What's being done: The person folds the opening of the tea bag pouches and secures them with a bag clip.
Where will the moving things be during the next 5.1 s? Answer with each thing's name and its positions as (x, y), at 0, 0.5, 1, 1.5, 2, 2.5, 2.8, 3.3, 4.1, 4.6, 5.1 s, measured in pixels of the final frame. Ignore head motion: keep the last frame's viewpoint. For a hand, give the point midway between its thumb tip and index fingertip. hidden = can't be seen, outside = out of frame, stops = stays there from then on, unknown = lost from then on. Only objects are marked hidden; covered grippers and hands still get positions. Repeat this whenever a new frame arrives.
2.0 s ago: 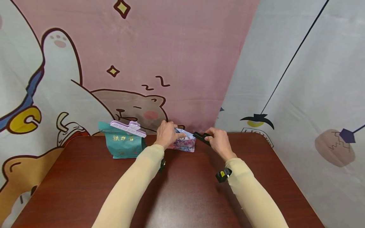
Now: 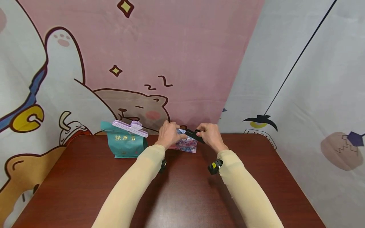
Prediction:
black bag clip: (195, 136) (193, 134) (190, 132) (191, 133) (190, 132) stops

